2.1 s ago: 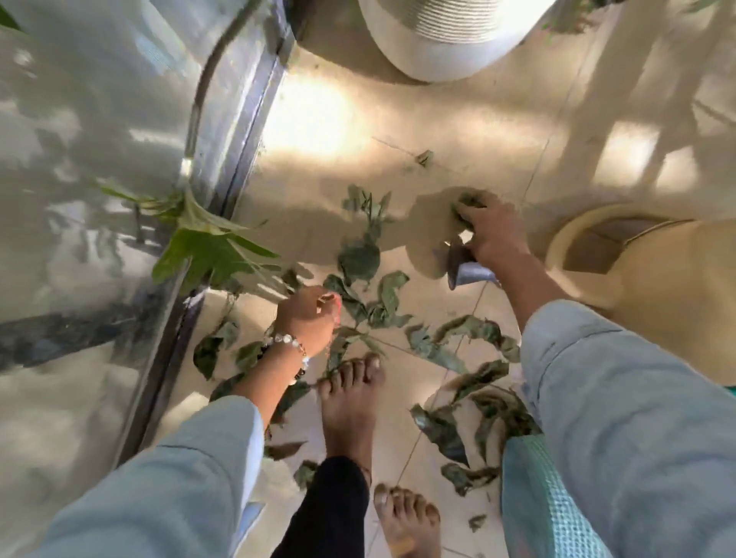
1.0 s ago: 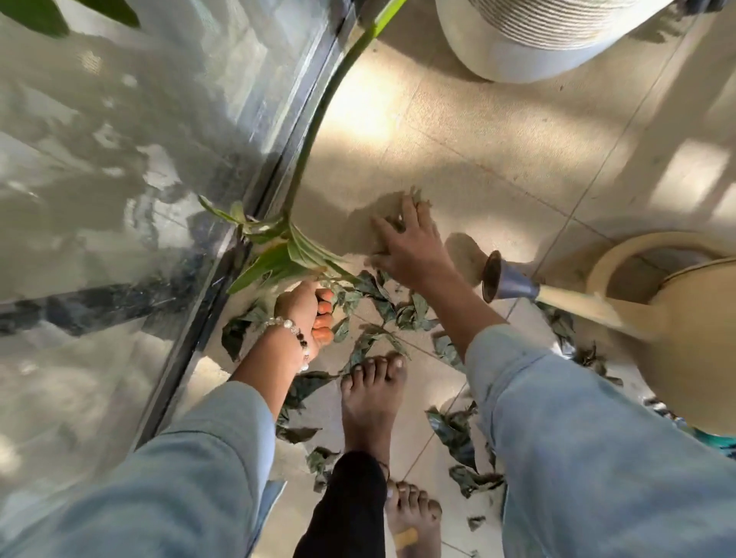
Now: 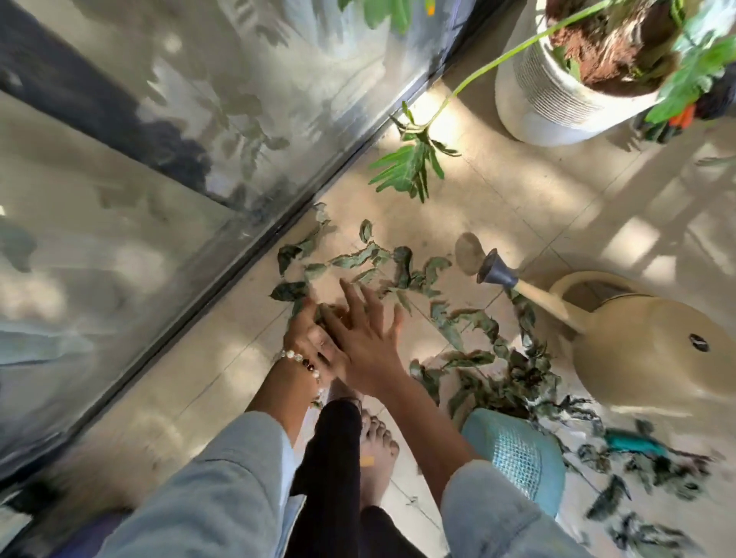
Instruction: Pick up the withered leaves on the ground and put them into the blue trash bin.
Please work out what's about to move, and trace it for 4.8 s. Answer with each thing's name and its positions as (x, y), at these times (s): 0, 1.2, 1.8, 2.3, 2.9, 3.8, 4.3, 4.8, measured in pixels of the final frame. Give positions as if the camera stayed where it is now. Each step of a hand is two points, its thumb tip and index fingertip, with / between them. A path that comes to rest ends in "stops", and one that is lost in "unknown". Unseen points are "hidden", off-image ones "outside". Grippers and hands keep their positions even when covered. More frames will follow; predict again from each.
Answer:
bunch of withered green leaves: (331, 322) (240, 356) (258, 366) (249, 362) (268, 342) (302, 314) (278, 326) (257, 336)
left hand: (303, 299)/(345, 307) (235, 318)/(258, 335) (251, 327)/(271, 337) (284, 353)/(294, 349) (272, 320)/(288, 322) (292, 271)/(314, 292) unknown
right hand: (308, 336)/(310, 310) (281, 285)/(279, 281) (242, 338)/(252, 333) (299, 299)/(294, 293) (331, 272)/(334, 261) (311, 310)/(306, 303) unknown

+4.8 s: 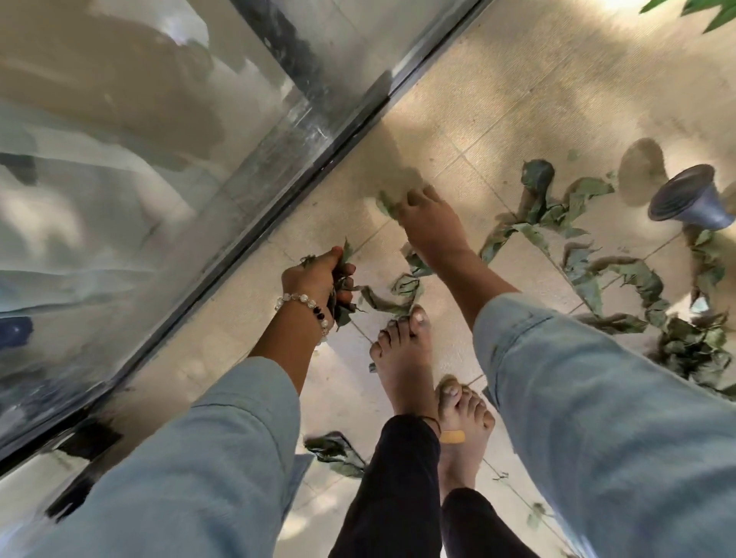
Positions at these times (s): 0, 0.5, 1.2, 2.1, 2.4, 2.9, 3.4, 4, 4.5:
bunch of withered green leaves: (342, 288) (391, 287) (447, 289) (342, 372) (336, 405) (346, 404) outside outside outside
left hand: (348, 251)/(357, 268) (404, 255)/(408, 257) (431, 234)/(465, 269) (333, 345)/(340, 366) (325, 380)/(330, 394) (340, 436)/(343, 426) outside outside outside
right hand: (411, 221)/(402, 203) (546, 201)/(597, 170) (466, 288)/(452, 263) (471, 255)/(500, 216) (380, 334)/(381, 272) (380, 372)/(373, 362) outside outside outside

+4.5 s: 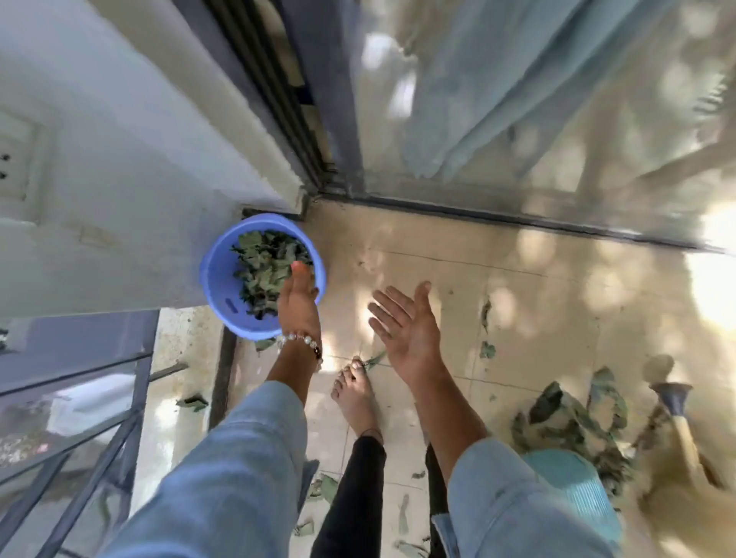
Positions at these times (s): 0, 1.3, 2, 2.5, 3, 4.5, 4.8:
bunch of withered green leaves: (592, 414) (592, 414) (627, 396) (567, 337) (579, 343) (618, 376) (615, 365)
left hand: (295, 262)/(306, 268) (699, 411)/(681, 408) (679, 392)/(652, 394) (599, 338)/(581, 353) (627, 335)/(599, 350) (671, 390)/(665, 397) (668, 379)/(663, 386)
right hand: (423, 283)/(381, 291) (700, 478)/(692, 475) (662, 401)/(664, 397) (627, 403)/(640, 403) (600, 410)/(622, 400) (654, 435)/(655, 435) (597, 434)/(607, 428)

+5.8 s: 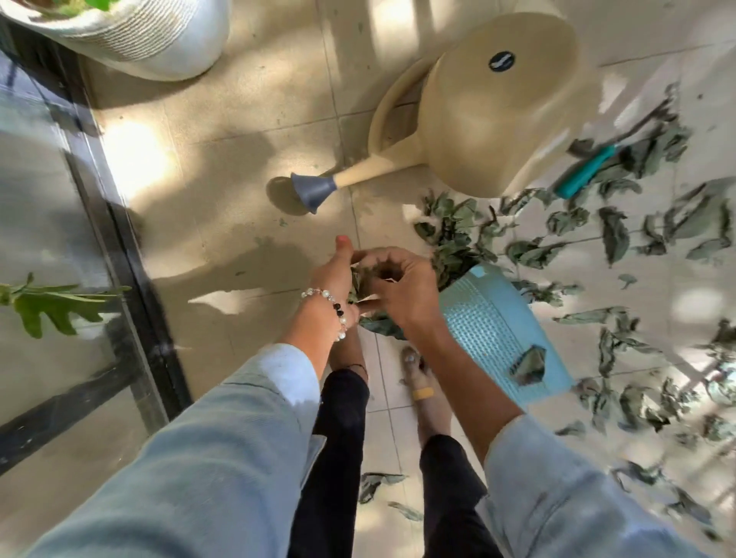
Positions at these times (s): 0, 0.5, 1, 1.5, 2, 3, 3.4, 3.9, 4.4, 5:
bunch of withered green leaves: (358, 283) (380, 327) (368, 322) (306, 227) (301, 272) (396, 271) outside outside outside outside
left hand: (348, 236)/(368, 264) (400, 294)/(415, 328) (403, 282)/(410, 323) (332, 230)/(340, 234) (333, 239)/(322, 246) (414, 223)/(402, 238) outside outside outside outside
right hand: (367, 285)/(360, 269) (531, 363)/(544, 357) (471, 337)/(480, 336) (418, 237)/(425, 220) (442, 226)/(434, 217) (452, 275)/(462, 263) unknown

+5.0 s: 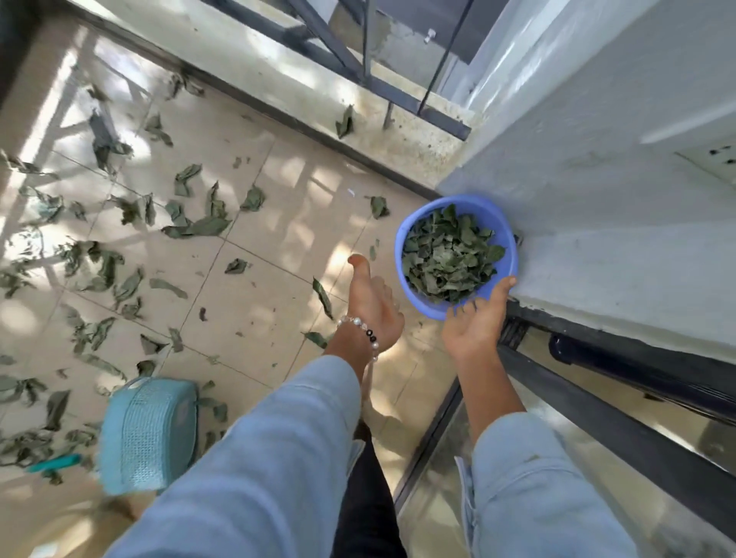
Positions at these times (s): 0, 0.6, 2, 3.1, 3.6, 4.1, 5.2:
bunch of withered green leaves: hidden hidden (164, 481) (164, 545) (172, 532) (179, 519) (174, 512)
left hand: (355, 249)/(400, 262) (41, 521)/(68, 522) (162, 527)/(159, 520) (142, 540)/(159, 541) unknown
right hand: (507, 276)/(473, 285) (125, 455)/(120, 479) (171, 494)/(166, 490) (196, 489)/(165, 476) (181, 492)/(176, 492) (171, 532)/(168, 530) (180, 487)/(182, 476)

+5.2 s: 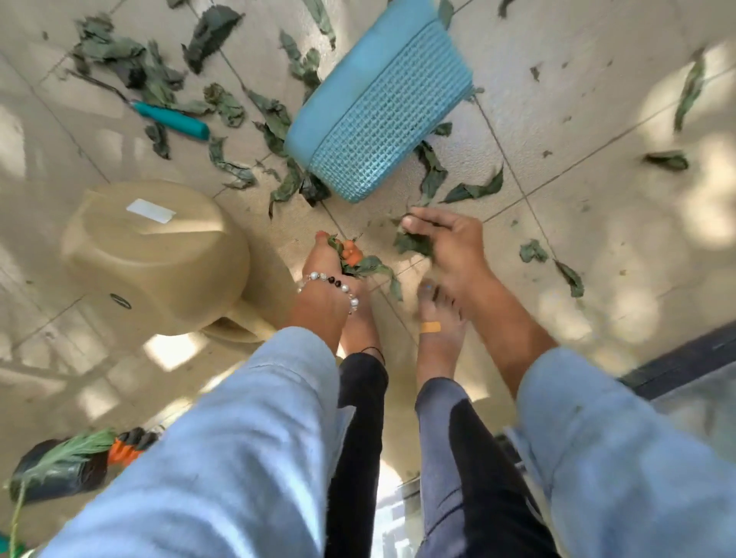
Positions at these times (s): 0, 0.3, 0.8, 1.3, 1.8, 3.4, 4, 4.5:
bunch of withered green leaves: (359, 262) (421, 250) (505, 257) (530, 247) (443, 240) (409, 221) outside hidden
left hand: (327, 232)/(337, 246) (384, 223)/(412, 237) (511, 214)/(532, 245) (545, 212)/(531, 239) (453, 197)/(452, 223) (400, 188)/(405, 214) outside unknown
right hand: (404, 226)/(410, 212) (440, 236)/(444, 220) (526, 264)/(499, 271) (598, 274)/(606, 269) (541, 266)/(535, 257) (455, 172)/(448, 159) unknown

